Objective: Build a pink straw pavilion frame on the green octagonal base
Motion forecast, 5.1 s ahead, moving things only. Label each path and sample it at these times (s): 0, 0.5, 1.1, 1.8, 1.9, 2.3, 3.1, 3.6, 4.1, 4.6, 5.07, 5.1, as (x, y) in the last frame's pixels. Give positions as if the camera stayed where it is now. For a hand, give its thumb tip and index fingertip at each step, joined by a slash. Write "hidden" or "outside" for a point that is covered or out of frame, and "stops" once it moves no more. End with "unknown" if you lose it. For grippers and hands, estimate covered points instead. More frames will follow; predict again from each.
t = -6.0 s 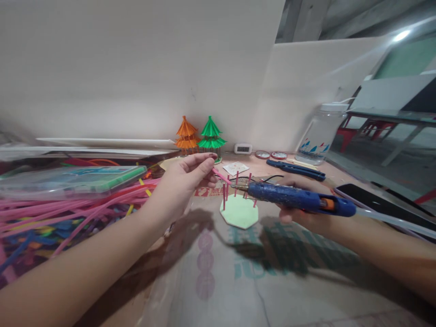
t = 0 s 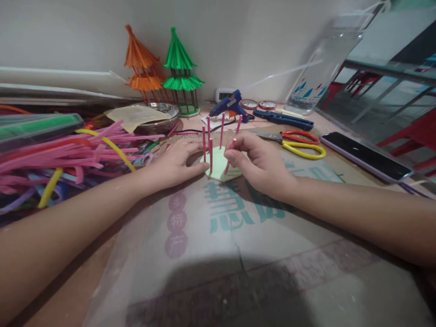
right hand: (221, 151)/(229, 158) (220, 153)/(229, 161) (221, 155)/(229, 161) (220, 155)/(228, 161) (220, 155)/(228, 161) (219, 155)/(226, 161) (217, 156)/(224, 162) (227, 157)/(223, 135) (221, 158)/(221, 160) (219, 161)/(226, 170) (221, 161)/(224, 157) (222, 160)/(224, 154)

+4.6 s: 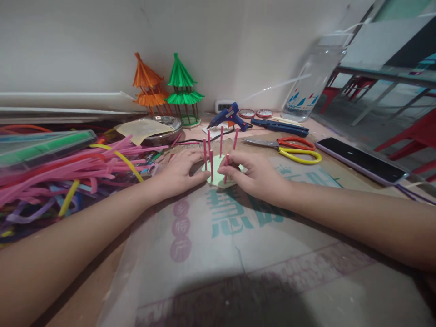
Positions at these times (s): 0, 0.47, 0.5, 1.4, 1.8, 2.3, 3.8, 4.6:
right hand: (219, 169)/(225, 177) (220, 169)/(223, 166) (221, 169)/(223, 162) (225, 169)/(219, 154) (226, 168)/(216, 155) (225, 164)/(222, 167) (230, 165)/(219, 151) (230, 165)/(221, 149)

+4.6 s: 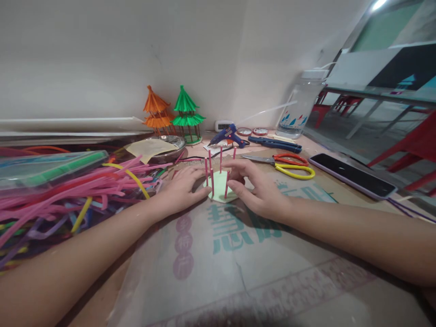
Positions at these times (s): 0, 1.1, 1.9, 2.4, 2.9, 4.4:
short pink straw: (227, 184) (225, 186) (221, 183) (228, 183) (237, 178) (237, 178)
green octagonal base with pink posts: (221, 186) (221, 186) (221, 184) (223, 185) (216, 194) (216, 194)
left hand: (211, 188)/(211, 174) (211, 188)/(213, 175) (203, 181)/(205, 178) (209, 187)/(207, 181) (189, 167)/(191, 166) (186, 168)/(184, 163)
right hand: (229, 182)/(221, 168) (221, 182)/(221, 185) (229, 197)/(226, 187) (236, 201)/(229, 191) (241, 194)/(253, 202) (233, 171)/(228, 167)

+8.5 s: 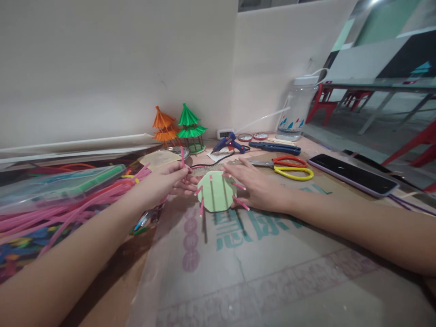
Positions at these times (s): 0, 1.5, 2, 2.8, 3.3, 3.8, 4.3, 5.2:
short pink straw: (241, 203) (242, 198) (241, 202) (243, 200) (242, 201) (241, 202) (242, 196) (230, 181)
short pink straw: (183, 161) (186, 162) (185, 161) (186, 162) (185, 162) (184, 161) (186, 163) (175, 155)
left hand: (194, 171)/(189, 175) (195, 173)/(191, 176) (194, 174)/(190, 176) (197, 170)/(191, 175) (194, 171)/(190, 175) (191, 172)/(191, 175) (198, 171)/(191, 175) (187, 162)/(185, 164)

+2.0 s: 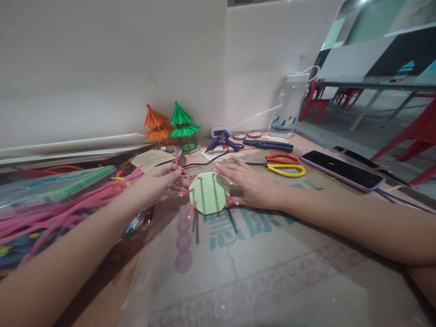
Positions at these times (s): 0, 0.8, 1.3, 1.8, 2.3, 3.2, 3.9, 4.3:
short pink straw: (233, 201) (234, 198) (234, 200) (233, 200) (234, 194) (222, 180) stops
short pink straw: (176, 161) (178, 161) (177, 161) (176, 161) (178, 163) (166, 154) (160, 145) (153, 149)
left hand: (186, 173)/(182, 175) (190, 170)/(183, 174) (186, 170)/(182, 175) (183, 172)/(183, 175) (190, 170)/(183, 175) (178, 162)/(176, 164) (171, 143)/(173, 152) (162, 130)/(162, 157)
right hand: (224, 202)/(209, 168) (225, 201)/(210, 168) (226, 200)/(212, 165) (225, 200)/(211, 165) (225, 201)/(210, 167) (226, 196)/(216, 166) (223, 147)/(227, 141) (225, 149)/(228, 145)

